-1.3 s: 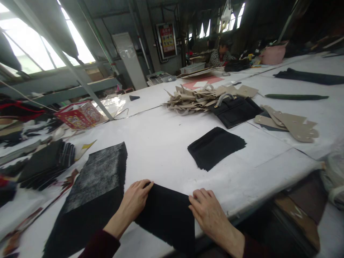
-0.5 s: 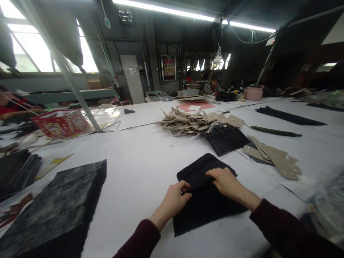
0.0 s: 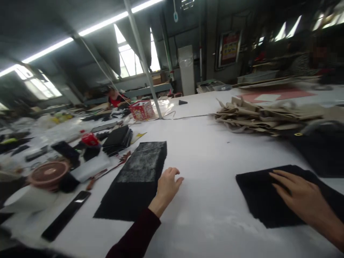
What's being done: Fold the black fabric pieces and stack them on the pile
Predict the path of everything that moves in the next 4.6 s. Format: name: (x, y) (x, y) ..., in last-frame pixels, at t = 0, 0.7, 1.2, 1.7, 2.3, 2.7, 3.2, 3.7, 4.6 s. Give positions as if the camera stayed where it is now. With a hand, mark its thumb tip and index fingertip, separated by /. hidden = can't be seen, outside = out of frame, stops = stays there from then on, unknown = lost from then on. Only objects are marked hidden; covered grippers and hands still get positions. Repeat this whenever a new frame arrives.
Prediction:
black fabric piece: (128, 199) (105, 202) (57, 208) (69, 228) (169, 247) (164, 232) (165, 219) (163, 217) (161, 218)
left hand: (181, 179)/(180, 177) (140, 192)/(143, 192) (40, 210)/(46, 201) (136, 205)/(139, 203) (169, 203)/(175, 202) (168, 202)/(175, 191) (167, 201)/(175, 191) (168, 200)/(174, 190) (168, 198)/(171, 186)
right hand: (276, 185)/(269, 175) (153, 194)/(147, 194) (151, 192)/(146, 194) (164, 189)/(159, 199) (181, 200)/(179, 200) (182, 203)/(176, 195) stops

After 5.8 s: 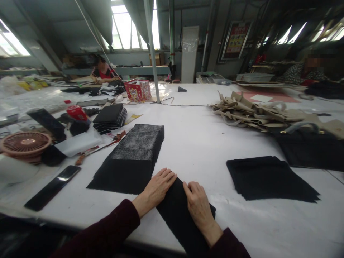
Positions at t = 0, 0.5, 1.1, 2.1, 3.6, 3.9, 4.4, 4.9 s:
black fabric piece: (182, 215) (186, 216) (187, 217) (191, 218) (192, 218) (190, 217) (192, 208) (289, 213)
left hand: (168, 185)/(179, 177) (171, 188)/(186, 181) (176, 193)/(193, 189) (185, 201)/(204, 198) (189, 206)/(212, 205) (173, 194)/(190, 189) (178, 190)/(177, 190) (255, 189)/(252, 187)
right hand: (189, 192)/(183, 184) (195, 197)/(189, 189) (203, 205)/(196, 196) (211, 214)/(206, 204) (222, 223)/(216, 207) (215, 225)/(213, 210) (204, 214)/(202, 192) (292, 201)/(275, 190)

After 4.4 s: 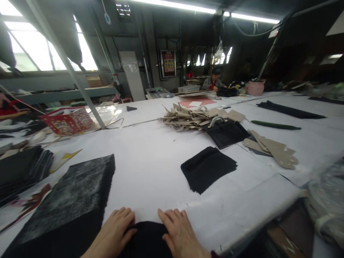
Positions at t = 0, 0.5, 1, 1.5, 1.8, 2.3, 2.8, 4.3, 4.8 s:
black fabric piece: (148, 242) (220, 187) (209, 168) (179, 176) stops
black fabric piece: (56, 240) (56, 240) (56, 240) outside outside outside outside (129, 247) (129, 248)
left hand: (134, 228)/(134, 229) (198, 182)/(196, 182) (179, 171)/(177, 165) (80, 229)/(84, 231) (71, 238)/(78, 235) unknown
right hand: (167, 237)/(159, 213) (221, 178)/(211, 175) (209, 155)/(204, 147) (170, 175)/(169, 169) (107, 224)/(97, 230) (99, 223)/(84, 231) (103, 213)/(104, 217) (138, 218)/(126, 214) (138, 218)/(129, 214)

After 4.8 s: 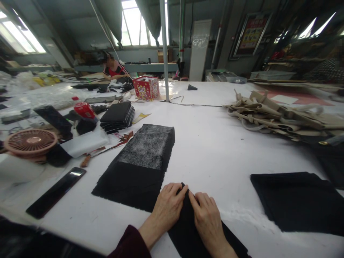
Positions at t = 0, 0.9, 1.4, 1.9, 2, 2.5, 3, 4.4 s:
black fabric piece: (196, 231) (203, 248) outside outside outside outside outside outside
left hand: (181, 197)/(190, 188) (184, 200)/(192, 190) (183, 206)/(198, 196) (187, 210)/(205, 203) (189, 211)/(207, 205) (194, 215)/(215, 213) (201, 224)/(227, 225) (186, 215)/(209, 210)
right hand: (198, 203)/(189, 193) (202, 206)/(194, 196) (213, 219)/(204, 208) (222, 229)/(213, 217) (225, 232)/(215, 220) (240, 248)/(229, 234) (250, 257)/(239, 245) outside/(239, 246)

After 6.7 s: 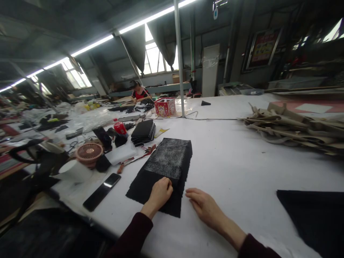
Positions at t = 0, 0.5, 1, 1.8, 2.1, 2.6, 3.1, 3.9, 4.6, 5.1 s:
black fabric piece: (154, 191) (121, 178) (149, 203) outside outside outside outside (233, 257) (231, 244) (230, 244)
left hand: (169, 186)/(172, 188) (116, 179)/(120, 175) unknown
right hand: (194, 198)/(186, 197) (184, 187)/(177, 185) (190, 189)/(186, 189) (227, 232)/(223, 229) (234, 225)/(229, 215) (233, 221)/(226, 215) (240, 229)/(236, 225) (234, 222)/(227, 212) (233, 225)/(224, 210) (234, 225)/(226, 209)

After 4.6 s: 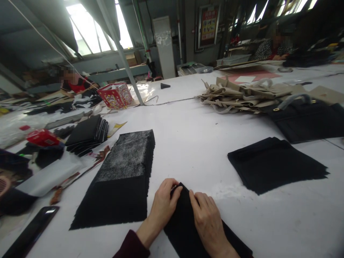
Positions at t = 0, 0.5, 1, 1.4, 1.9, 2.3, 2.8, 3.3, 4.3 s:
left hand: (180, 188)/(181, 186) (181, 181)/(181, 186) (180, 182)/(180, 187) (179, 182)/(178, 183) (177, 200)/(188, 188) (177, 200)/(186, 188) (177, 199)/(187, 187) (178, 198)/(185, 186) (179, 202)/(183, 202)
right hand: (197, 203)/(189, 192) (197, 203)/(189, 191) (197, 204)/(189, 192) (197, 205)/(188, 192) (196, 204)/(188, 192) (196, 205)/(187, 192) (195, 205)/(186, 192) (195, 205)/(186, 193) (191, 199)/(188, 195)

